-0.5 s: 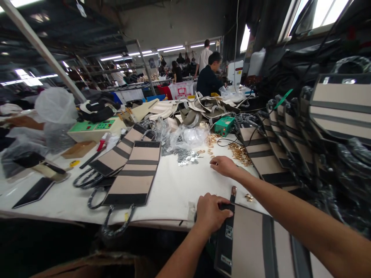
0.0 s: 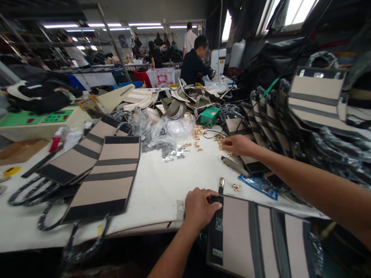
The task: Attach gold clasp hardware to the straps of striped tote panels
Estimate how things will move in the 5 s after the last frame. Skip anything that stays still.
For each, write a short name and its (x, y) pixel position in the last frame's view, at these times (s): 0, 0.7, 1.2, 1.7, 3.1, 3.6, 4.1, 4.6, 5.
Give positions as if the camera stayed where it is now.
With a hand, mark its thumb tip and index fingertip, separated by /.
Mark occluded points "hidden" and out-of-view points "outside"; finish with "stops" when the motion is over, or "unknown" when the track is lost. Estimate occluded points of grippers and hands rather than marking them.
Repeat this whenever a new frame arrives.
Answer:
beige and black striped tote panel: (261, 241) (264, 245) (262, 241) (267, 247) (263, 218) (262, 221) (264, 224) (260, 220) (256, 211)
right hand: (222, 150)/(221, 148) (227, 153)/(223, 153) (229, 165)/(228, 165) (227, 195)/(225, 195) (220, 202)/(216, 202) (223, 206)/(221, 207) stops

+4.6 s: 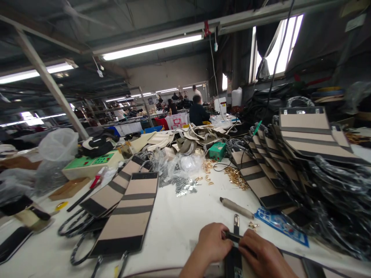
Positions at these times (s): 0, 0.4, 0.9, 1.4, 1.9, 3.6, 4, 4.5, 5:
beige and black striped tote panel: (290, 272) (284, 260) (286, 258) (290, 268) (279, 267) (251, 249) outside outside outside
gray tape-wrapped metal tool: (237, 208) (237, 208) (237, 208) (237, 208) (235, 207) (249, 225) (251, 223) (251, 222) (238, 222)
left hand: (229, 246)/(232, 240) (230, 247)/(232, 244) (230, 243)/(229, 246) (230, 240)/(228, 238) (232, 242)/(228, 239) (236, 248)/(229, 242) (237, 239)/(233, 241) stops
right hand: (239, 248)/(241, 256) (238, 247)/(240, 253) (240, 247)/(239, 249) (240, 242)/(239, 246) (242, 211)/(238, 204) (233, 223)/(239, 236) (239, 210)/(246, 222) (238, 214)/(247, 227) (226, 217)/(235, 230)

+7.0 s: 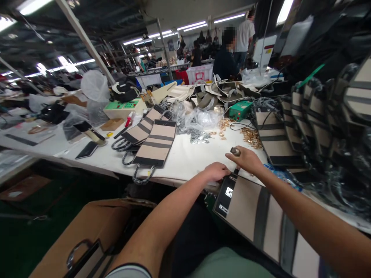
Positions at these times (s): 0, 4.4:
beige and black striped tote panel: (272, 222) (65, 274)
gray tape-wrapped metal tool: (237, 153) (222, 151)
left hand: (230, 173)/(228, 176) (198, 171)/(200, 170)

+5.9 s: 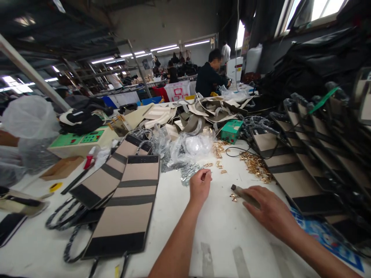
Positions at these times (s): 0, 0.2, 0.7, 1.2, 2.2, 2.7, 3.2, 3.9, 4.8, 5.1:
clear plastic bag of metal plates: (190, 148) (190, 148) (190, 148) (190, 150) (182, 152) (177, 154) (186, 153) stops
left hand: (210, 174)/(212, 174) (210, 173)/(212, 174) (208, 173)/(211, 173) (210, 174)/(213, 174) (210, 175)/(214, 176) (212, 177)/(216, 178) (213, 177)/(219, 178) stops
right hand: (245, 203)/(241, 194) (246, 199)/(242, 190) (207, 151)/(207, 149) (206, 144)/(209, 145) (162, 139)/(166, 134) (158, 138)/(160, 139) (178, 155)/(180, 156) (177, 158)/(176, 155) (174, 168)/(169, 162) (174, 168)/(170, 164)

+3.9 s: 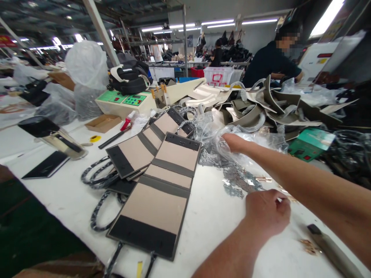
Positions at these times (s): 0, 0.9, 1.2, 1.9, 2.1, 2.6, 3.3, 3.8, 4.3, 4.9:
clear plastic bag of metal plates: (235, 149) (233, 149) (234, 148) (231, 149) (231, 149) (229, 149) (227, 148) (223, 147) (225, 144) (242, 145)
left hand: (287, 201)/(289, 202) (290, 204)/(293, 204) (288, 203)/(293, 205) (275, 201)/(279, 207) (274, 202)/(280, 208) (277, 203)/(279, 209) (276, 202)/(281, 208) (280, 205)/(280, 206) unknown
right hand: (220, 151)/(219, 147) (216, 162)/(209, 152) (215, 161)/(209, 154) (212, 161)/(210, 159) (213, 159)/(213, 158) (214, 157)/(215, 159) (213, 157)/(213, 158) (217, 157)/(218, 158) (213, 132)/(214, 130) (254, 128)/(260, 133)

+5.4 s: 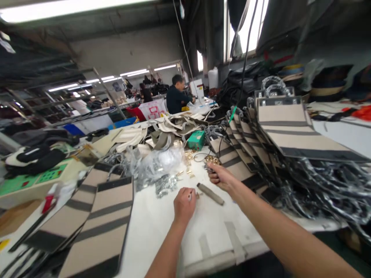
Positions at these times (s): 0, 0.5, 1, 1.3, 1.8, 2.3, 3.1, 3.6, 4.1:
handful of small silver metal plates: (210, 170) (226, 186) (213, 185) stops
left hand: (193, 194)/(195, 196) (215, 207)/(220, 200) (203, 209)/(211, 200) (203, 207)/(211, 199) (202, 207)/(210, 199) (203, 208)/(211, 200) (206, 211)/(214, 201) stops
right hand: (206, 165)/(211, 171) (222, 182)/(227, 188) (217, 186)/(214, 185) (217, 185)/(215, 186) (219, 184)/(214, 184) (219, 182)/(213, 182) stops

